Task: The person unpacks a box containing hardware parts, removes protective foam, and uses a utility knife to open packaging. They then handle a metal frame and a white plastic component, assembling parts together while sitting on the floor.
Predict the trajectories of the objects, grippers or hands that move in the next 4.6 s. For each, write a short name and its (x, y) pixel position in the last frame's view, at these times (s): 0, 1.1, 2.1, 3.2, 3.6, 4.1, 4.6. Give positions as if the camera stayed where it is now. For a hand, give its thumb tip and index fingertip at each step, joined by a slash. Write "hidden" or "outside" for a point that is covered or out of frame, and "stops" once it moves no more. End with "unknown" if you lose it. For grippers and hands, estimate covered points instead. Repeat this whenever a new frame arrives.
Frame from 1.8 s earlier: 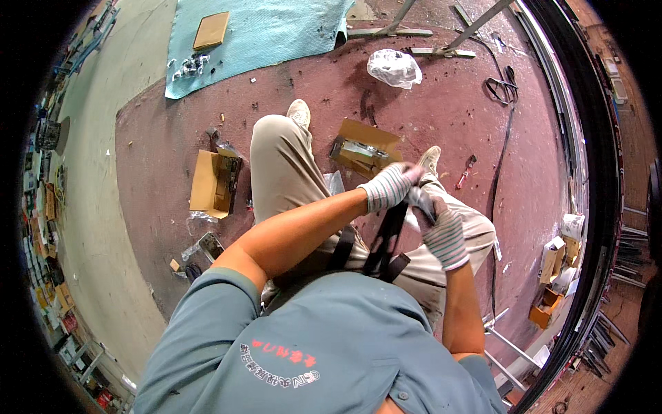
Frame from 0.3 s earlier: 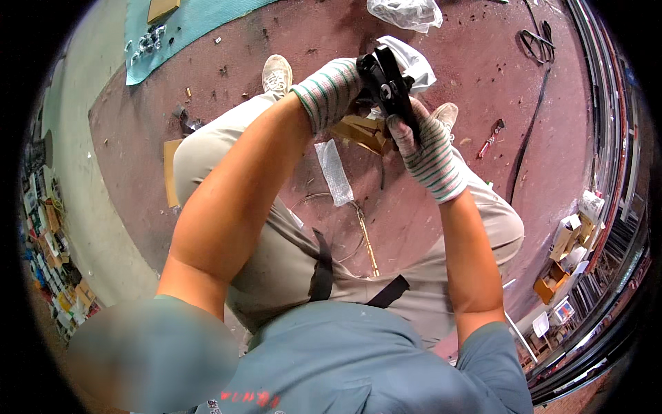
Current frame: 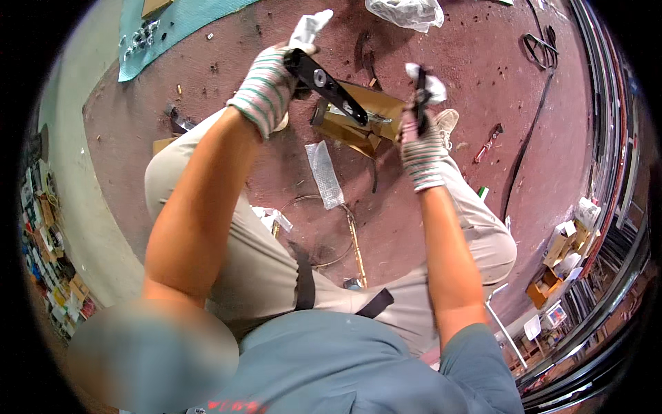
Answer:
black door handle with foam sleeve: (321, 83) (297, 84) (308, 72) (331, 109) (326, 149) (343, 163) (352, 176)
black door handle with foam sleeve: (421, 98) (364, 160) stops
clear plastic hardware bag: (367, 118) (353, 119) (389, 114) (407, 92) (416, 108) (433, 100) (436, 105)
black slotted metal strike plate: hidden hidden hidden (407, 94) (421, 110) (432, 104) (449, 101)
left hand: (318, 45)/(314, 50) (299, 65)/(296, 44) (287, 34)/(289, 37) (356, 51)/(352, 55) (392, 127)/(383, 109) (404, 131)/(399, 129) (410, 128)/(399, 140)
right hand: (403, 114)/(404, 112) (380, 117)/(387, 125) (419, 108)/(420, 106) (442, 107)/(441, 87) (449, 100)/(450, 97) (445, 110)/(437, 102) (459, 109)/(450, 105)

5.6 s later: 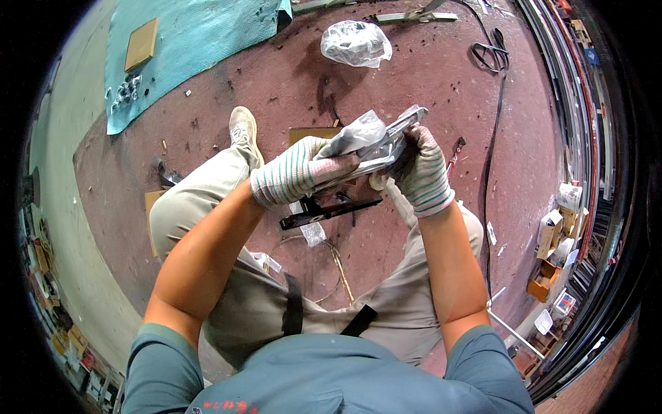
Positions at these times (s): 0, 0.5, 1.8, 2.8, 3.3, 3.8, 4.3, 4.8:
black door handle with foam sleeve: (326, 212) (335, 212) (317, 205) (326, 196) (328, 197) (333, 213) (330, 204) (331, 201)
clear plastic hardware bag: (381, 150) (378, 166) (368, 153) (359, 146) (361, 143) (371, 143) (365, 131) (365, 134)
black slotted metal strike plate: (398, 126) (410, 129) (392, 122) (386, 106) (387, 105) (401, 103) (388, 89) (392, 91)
bunch of screws and small lock parts: hidden hidden (404, 138) (397, 139) (398, 147) (392, 169) (386, 156) (420, 142)
left hand: (360, 160)/(349, 183) (366, 168)/(359, 182) (357, 160)/(361, 164) (355, 156)/(353, 161) (355, 157)/(356, 160) (359, 157)/(356, 173) (358, 144)/(356, 159) (363, 146)/(352, 163)
right hand: (409, 127)/(399, 130) (401, 148)/(358, 152) (417, 121)/(403, 125) (381, 135)/(373, 135) (376, 143)/(372, 147) (390, 143)/(377, 154) (363, 144)/(367, 140) (383, 135)/(375, 139)

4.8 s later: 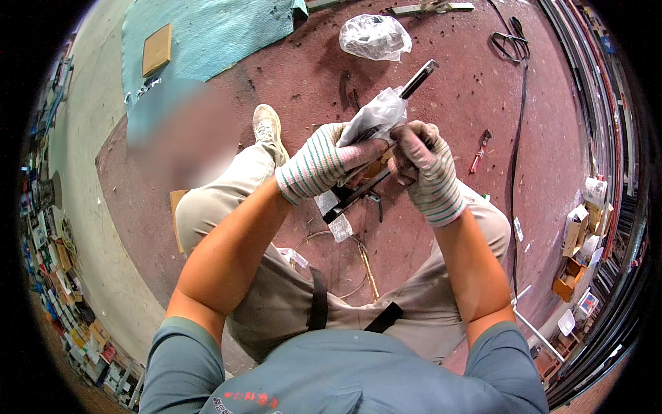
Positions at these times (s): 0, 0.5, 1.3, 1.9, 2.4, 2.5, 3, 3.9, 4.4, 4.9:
black door handle with foam sleeve: (354, 198) (356, 197) (358, 229) (355, 215) (354, 186) (355, 187) (356, 197) (347, 195) (338, 199) (333, 199)
clear plastic hardware bag: (387, 129) (391, 133) (399, 161) (387, 146) (387, 120) (388, 121) (386, 123) (387, 144) stops
black slotted metal strike plate: (412, 84) (412, 91) (432, 115) (412, 102) (407, 81) (406, 81) (395, 84) (406, 101) (409, 106) (414, 117)
bunch of screws and small lock parts: (444, 136) (472, 123) (435, 141) (403, 157) (417, 143) (415, 145) (391, 166) (424, 146) (414, 147) (410, 151)
left hand: (385, 141)/(375, 159) (378, 147)/(368, 162) (374, 165)/(377, 181) (384, 153)/(378, 170) (380, 130)/(380, 146) (377, 129)/(379, 146) (376, 128)/(372, 151) (380, 128)/(373, 157) (386, 144)/(383, 149) (386, 151)/(378, 153)
right hand: (405, 129)/(397, 134) (481, 102)/(469, 103) (412, 142)/(405, 140) (381, 152)/(380, 144) (390, 129)/(384, 130) (387, 133)/(383, 134) (373, 163)/(368, 158) (408, 135)/(404, 129) (390, 145)/(399, 136) (405, 144)/(407, 138)

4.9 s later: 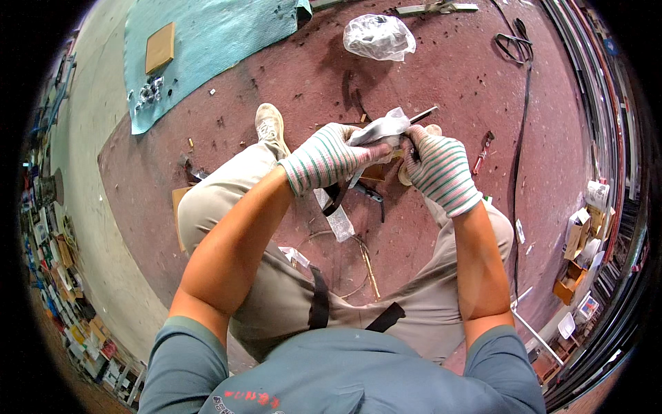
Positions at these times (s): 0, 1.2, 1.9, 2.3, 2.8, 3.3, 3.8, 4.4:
black door handle with foam sleeve: (334, 199) (331, 202) (345, 207) (346, 187) (348, 183) (353, 198) (347, 202) (321, 192)
clear plastic hardware bag: (388, 143) (400, 137) (408, 160) (385, 140) (376, 132) (383, 136) (392, 140) (390, 132)
black slotted metal strike plate: (417, 118) (423, 132) (445, 130) (418, 92) (398, 87) (410, 103) (428, 113) (454, 110)
bunch of screws and small lock parts: (413, 152) hidden (421, 194) (419, 146) (429, 144) (427, 173) (438, 164) (473, 151)
left hand: (388, 151)/(381, 154) (382, 164)/(374, 158) (391, 166)/(386, 171) (384, 139)/(384, 146) (376, 124)/(369, 148) (376, 131)/(366, 159) (382, 155)/(371, 163) (364, 152)/(358, 154)
right hand: (408, 145)/(410, 138) (393, 151)/(403, 148) (414, 153)/(395, 174) (417, 131)/(407, 144) (456, 105)/(441, 126) (422, 110)/(405, 127) (447, 101)/(438, 116) (493, 100)/(491, 132)

